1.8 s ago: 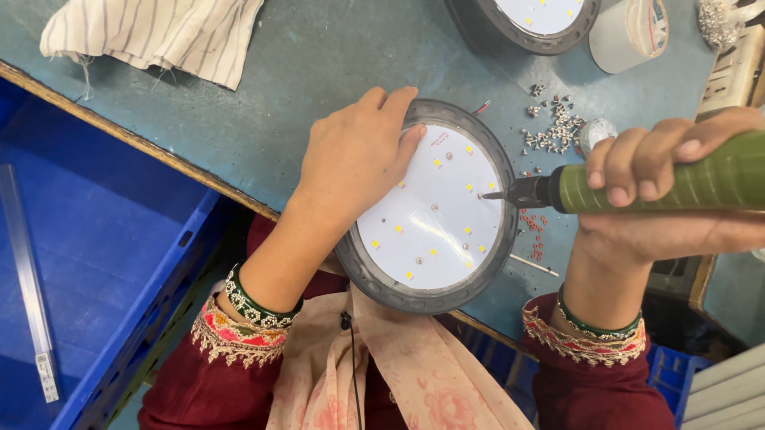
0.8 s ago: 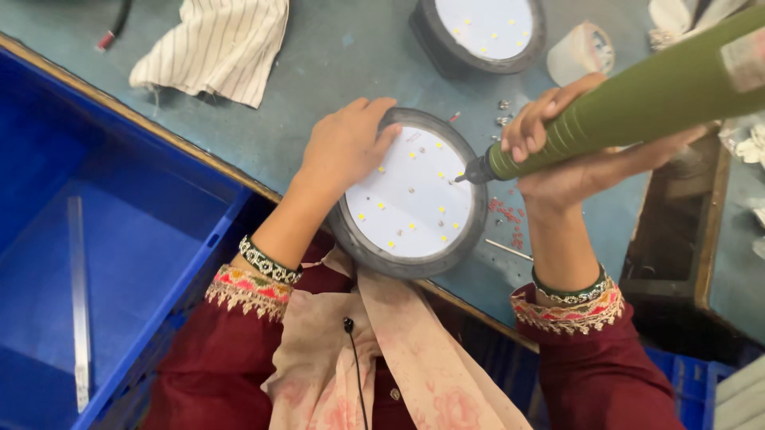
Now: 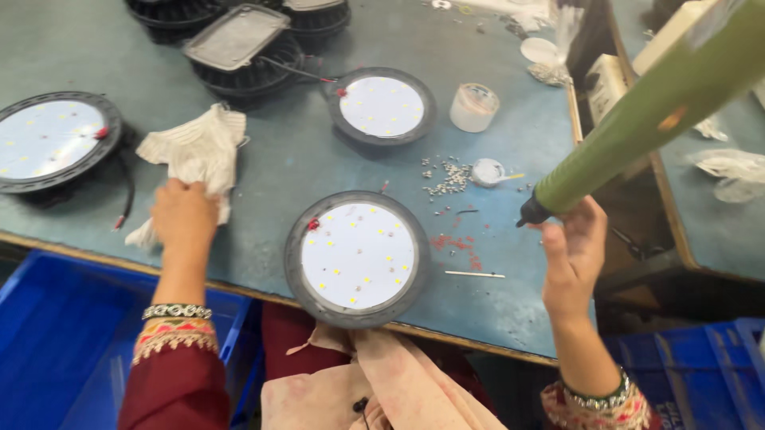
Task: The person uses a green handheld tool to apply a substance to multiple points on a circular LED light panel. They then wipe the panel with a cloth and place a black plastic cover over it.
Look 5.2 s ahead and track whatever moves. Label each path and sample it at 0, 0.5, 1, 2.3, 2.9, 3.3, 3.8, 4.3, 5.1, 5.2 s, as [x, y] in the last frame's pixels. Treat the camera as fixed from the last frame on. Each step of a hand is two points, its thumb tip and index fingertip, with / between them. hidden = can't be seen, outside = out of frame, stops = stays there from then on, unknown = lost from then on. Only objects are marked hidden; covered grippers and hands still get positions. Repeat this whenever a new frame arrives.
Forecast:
green electric screwdriver: [651, 110] [617, 150] [617, 150] [617, 150] [617, 150] [617, 150] [617, 150] hidden hidden hidden
round LED light with black housing: [356, 257] [356, 257] [356, 257] [356, 257] [366, 238] [373, 228] [355, 256] [340, 222] [194, 66] [215, 81]
white striped cloth: [194, 161] [337, 254] [348, 212] [248, 177] [240, 143] stops
left hand: [226, 193]/[205, 183] [392, 274]/[395, 240] [409, 255]/[410, 210] [213, 172]/[224, 156] [304, 225]/[298, 192] [295, 216]/[298, 185] [238, 250]/[281, 221] [255, 255]/[253, 215] [293, 195]/[242, 169] [303, 203]/[257, 179]
right hand: [548, 233]/[564, 201] [443, 279]/[445, 250] [439, 285]/[441, 252] [450, 283]/[453, 254] [405, 308]/[440, 256] [422, 245]/[423, 228] [402, 260]/[406, 219] [369, 202]/[380, 174] [347, 50]/[307, 19] [338, 44]/[300, 20]

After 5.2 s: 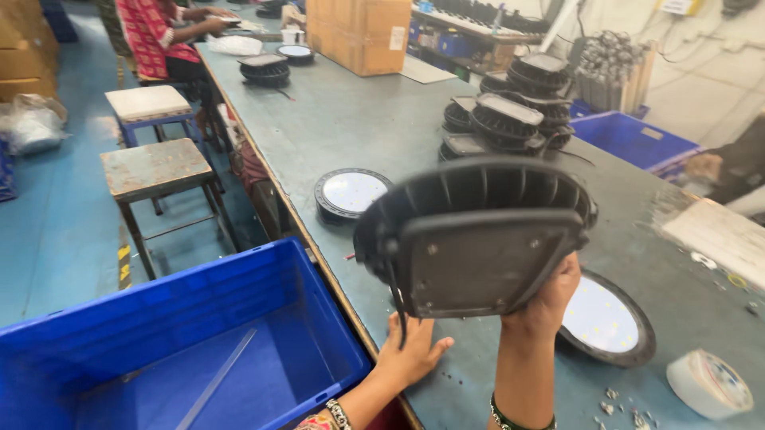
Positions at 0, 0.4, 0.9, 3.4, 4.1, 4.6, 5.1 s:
round LED light with black housing: [476, 236] [491, 244] [508, 235] hidden hidden hidden [608, 172]
left hand: [451, 342]/[432, 303] [456, 357]/[427, 315] [456, 359]/[430, 308] [389, 133]/[392, 113] [393, 230]/[384, 194] [437, 303]/[440, 264] [455, 302]/[458, 268]

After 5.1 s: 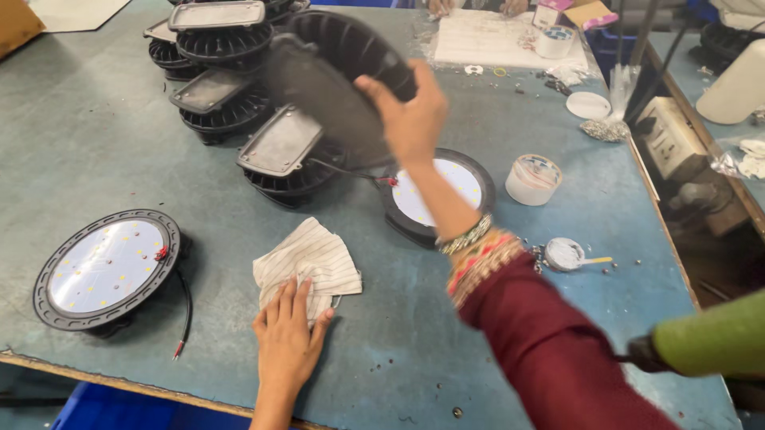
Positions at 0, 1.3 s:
round LED light with black housing: [341, 90] [469, 94]
right hand: [364, 84]/[397, 78] [455, 125]/[451, 107]

